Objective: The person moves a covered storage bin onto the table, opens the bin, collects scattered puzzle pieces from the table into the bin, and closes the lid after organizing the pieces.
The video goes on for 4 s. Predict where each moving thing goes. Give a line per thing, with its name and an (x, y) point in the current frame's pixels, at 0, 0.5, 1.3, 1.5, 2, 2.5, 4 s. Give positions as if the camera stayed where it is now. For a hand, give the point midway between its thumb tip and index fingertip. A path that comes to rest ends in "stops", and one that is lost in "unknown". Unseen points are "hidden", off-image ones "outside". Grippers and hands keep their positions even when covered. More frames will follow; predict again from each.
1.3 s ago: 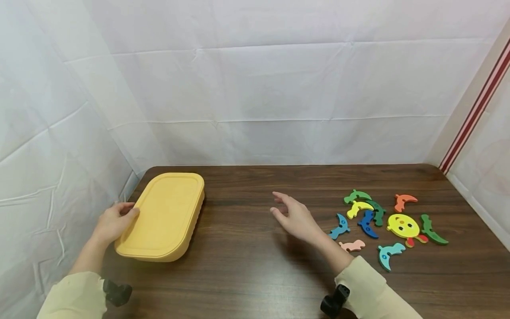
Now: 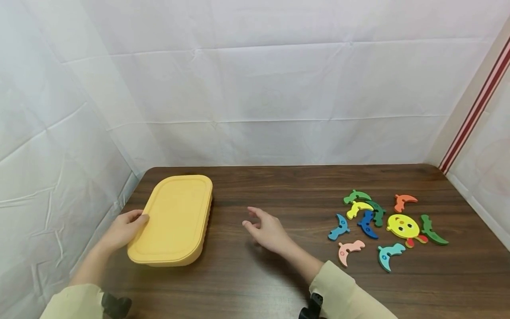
yellow plastic bin: (186, 261) (194, 262) (205, 269) (207, 269) (213, 267) (221, 266) (249, 263)
yellow plastic lid: (174, 217) (183, 219) (199, 221) (202, 221) (209, 219) (218, 218) (250, 216)
left hand: (149, 210) (158, 211) (173, 212) (176, 212) (182, 212) (191, 211) (220, 210)
right hand: (241, 212) (232, 215) (228, 213) (228, 213) (235, 212) (243, 211) (272, 210)

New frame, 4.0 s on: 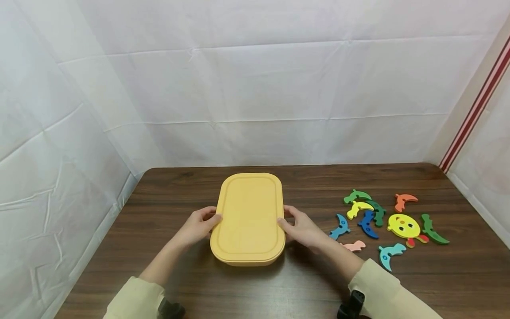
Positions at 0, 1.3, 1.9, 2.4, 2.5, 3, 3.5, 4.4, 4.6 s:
yellow plastic bin: (249, 264) (278, 262) (291, 261) stops
yellow plastic lid: (249, 216) (277, 213) (290, 212) stops
left hand: (220, 211) (245, 208) (256, 207) (257, 206) (257, 204) (257, 206) (265, 223) (271, 238) (271, 238)
right hand: (272, 210) (298, 208) (310, 207) (312, 207) (312, 207) (311, 207) (305, 223) (302, 240) (302, 242)

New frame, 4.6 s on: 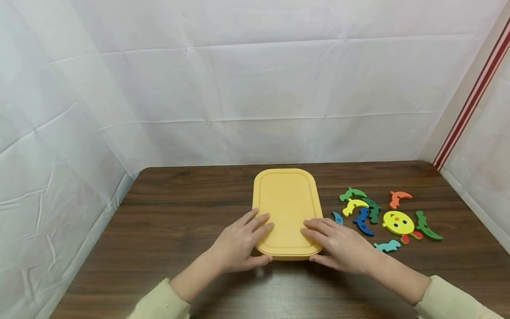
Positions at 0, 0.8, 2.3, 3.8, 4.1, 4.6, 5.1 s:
left hand: (267, 237) (268, 237) (254, 212) (250, 198) stops
right hand: (298, 240) (298, 241) (300, 230) (299, 231) (299, 233) (302, 227) (312, 200)

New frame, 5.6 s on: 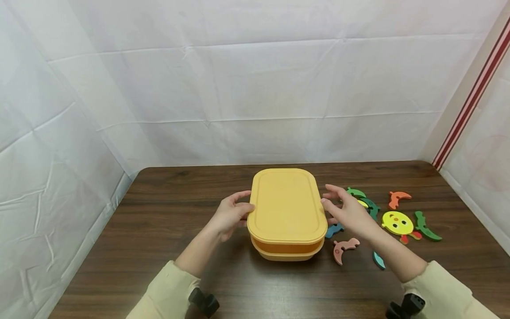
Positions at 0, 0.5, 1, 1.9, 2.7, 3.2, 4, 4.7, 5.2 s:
yellow plastic lid: (286, 205) (287, 205) (287, 205) (273, 200) (248, 197) (233, 200) (210, 203) (197, 210) (191, 215)
left hand: (249, 197) (249, 198) (249, 198) (237, 192) (214, 192) (199, 195) (178, 201) (166, 207) (161, 212)
right hand: (315, 191) (310, 193) (309, 195) (297, 191) (273, 187) (260, 189) (241, 191) (228, 199) (222, 204)

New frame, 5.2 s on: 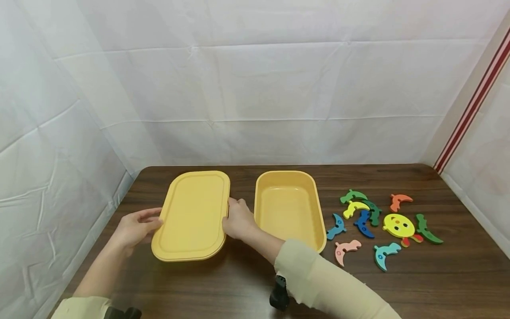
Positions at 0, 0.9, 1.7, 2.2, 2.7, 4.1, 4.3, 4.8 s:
yellow plastic lid: (194, 214) (194, 226) stops
left hand: (163, 211) (165, 223) (167, 226) (166, 224) (171, 215) (209, 208) (215, 207) (228, 207)
right hand: (224, 204) (222, 221) (222, 223) (217, 223) (207, 226) (233, 222) (239, 219) (254, 217)

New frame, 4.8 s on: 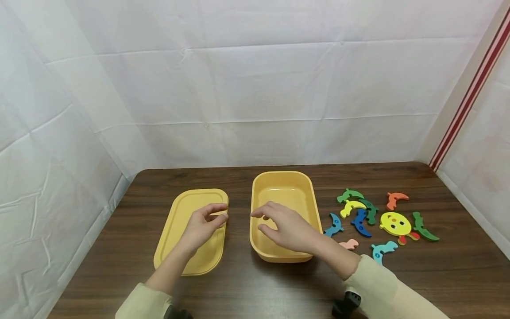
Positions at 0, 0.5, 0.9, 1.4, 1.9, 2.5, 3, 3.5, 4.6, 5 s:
pink puzzle piece: (348, 245) (348, 245) (348, 245) (348, 245) (348, 245) (348, 245) (348, 245) (348, 245) (332, 251) (332, 249)
left hand: (225, 209) (234, 207) (242, 205) (248, 205) stops
right hand: (251, 218) (266, 215) (278, 212) (293, 208) (309, 211) (320, 225) (324, 243) (324, 250) (326, 248) (328, 246)

